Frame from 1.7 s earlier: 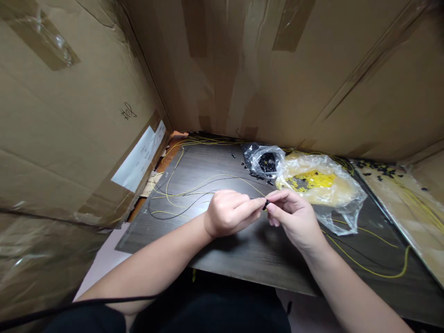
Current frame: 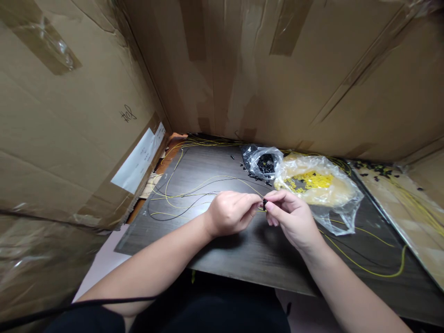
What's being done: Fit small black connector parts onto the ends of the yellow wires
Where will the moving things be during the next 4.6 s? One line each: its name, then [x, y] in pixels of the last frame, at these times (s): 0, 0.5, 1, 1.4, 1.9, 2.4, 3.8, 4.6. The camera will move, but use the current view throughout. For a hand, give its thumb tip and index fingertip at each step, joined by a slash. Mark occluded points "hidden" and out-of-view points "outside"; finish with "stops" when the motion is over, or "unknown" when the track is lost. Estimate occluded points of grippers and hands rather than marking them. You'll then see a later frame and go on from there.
left hand: [258, 206]/[260, 204] [258, 206]/[260, 203] [259, 207]/[260, 204] [258, 207]/[261, 204] [260, 211]/[262, 204] [261, 209]/[260, 209] [255, 218]/[256, 212] [254, 205]/[254, 203]
right hand: [267, 207]/[267, 202] [267, 206]/[267, 202] [266, 207]/[267, 204] [265, 206]/[267, 205] [266, 207]/[267, 205] [266, 209]/[268, 207] [265, 207]/[260, 197] [270, 202]/[261, 204]

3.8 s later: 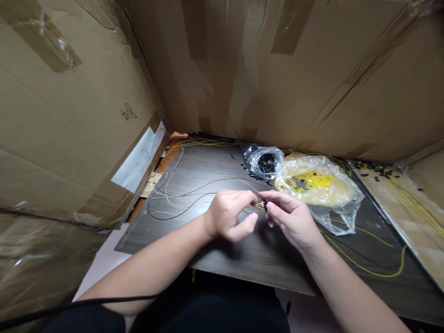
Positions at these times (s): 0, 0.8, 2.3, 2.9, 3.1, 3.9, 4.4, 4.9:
small black connector: [266, 204] hidden [282, 207] stops
left hand: [256, 217]/[257, 212] [256, 205]/[255, 203] [259, 203]/[262, 201] stops
right hand: [266, 206]/[260, 197] [271, 202]/[262, 204] stops

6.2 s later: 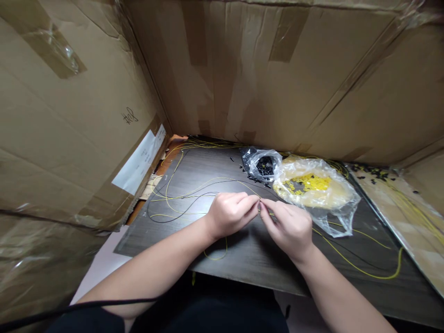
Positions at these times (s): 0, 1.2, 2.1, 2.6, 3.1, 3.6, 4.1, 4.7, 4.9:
small black connector: hidden hidden [270, 198] [267, 199] [263, 199] [261, 204] [265, 206] stops
left hand: [259, 205]/[258, 202] [253, 202]/[256, 198] [255, 203]/[257, 200] [258, 207]/[261, 204] [256, 205]/[258, 203] [255, 209]/[259, 201] [256, 211]/[259, 202] [256, 215]/[262, 207] [256, 215]/[262, 207]
right hand: [263, 208]/[261, 202] [275, 203]/[265, 184] [272, 200]/[262, 187] [269, 204]/[269, 198] [265, 206]/[261, 194] [264, 210]/[259, 198] [263, 214]/[265, 204] [260, 217]/[261, 207] [262, 217]/[263, 207]

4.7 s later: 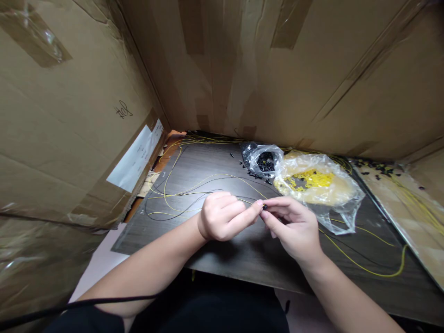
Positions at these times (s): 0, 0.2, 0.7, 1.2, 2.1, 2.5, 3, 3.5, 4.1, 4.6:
small black connector: [264, 206] [266, 206] [267, 208] [268, 200] [261, 202] [257, 204] [266, 195] [278, 190] [276, 192] [274, 194]
left hand: [256, 213]/[262, 205] [256, 214]/[262, 205] [256, 216]/[260, 215] [255, 220]/[259, 222] [256, 219]/[253, 220] [254, 210]/[256, 204] [257, 207]/[263, 202] [258, 204]/[263, 201] stops
right hand: [260, 215]/[261, 205] [262, 215]/[263, 205] [262, 216]/[263, 207] [271, 213]/[261, 210] [266, 216]/[257, 214] [258, 213]/[257, 220] [266, 203]/[266, 212] [267, 210]/[270, 198] [267, 208]/[266, 199] [270, 207]/[265, 200]

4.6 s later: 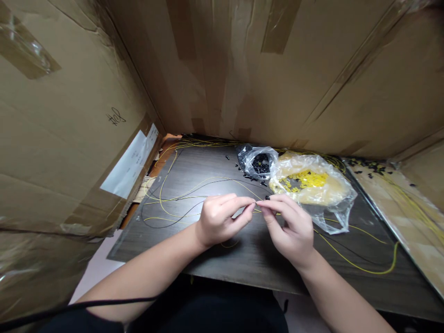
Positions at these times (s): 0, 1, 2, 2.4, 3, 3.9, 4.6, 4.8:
small black connector: [267, 198] [260, 203] [262, 199] [258, 202] [260, 201] [256, 205] stops
right hand: [264, 211]/[258, 205] [262, 209]/[253, 199] [267, 204]/[260, 195] [258, 209]/[257, 202] [262, 204]/[259, 205] [256, 210]/[255, 210] stops

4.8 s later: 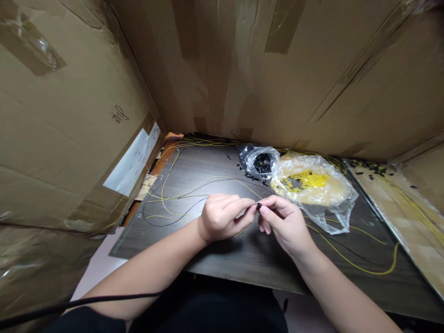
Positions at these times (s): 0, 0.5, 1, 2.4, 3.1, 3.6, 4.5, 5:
small black connector: [259, 206] [260, 206] [263, 204] [267, 196] [272, 197] [268, 195] [262, 197] [262, 201]
left hand: [254, 209]/[254, 206] [255, 209]/[255, 205] [255, 210]/[257, 204] [257, 206]/[260, 201] [260, 207]/[260, 206] [257, 207]/[259, 202] [252, 206]/[256, 197] [253, 205]/[255, 200]
right hand: [259, 210]/[257, 210] [262, 208]/[261, 211] [265, 209]/[264, 210] [269, 207]/[262, 202] [265, 211]/[263, 203] [265, 207]/[260, 202] [264, 211]/[253, 201] [266, 206]/[258, 193]

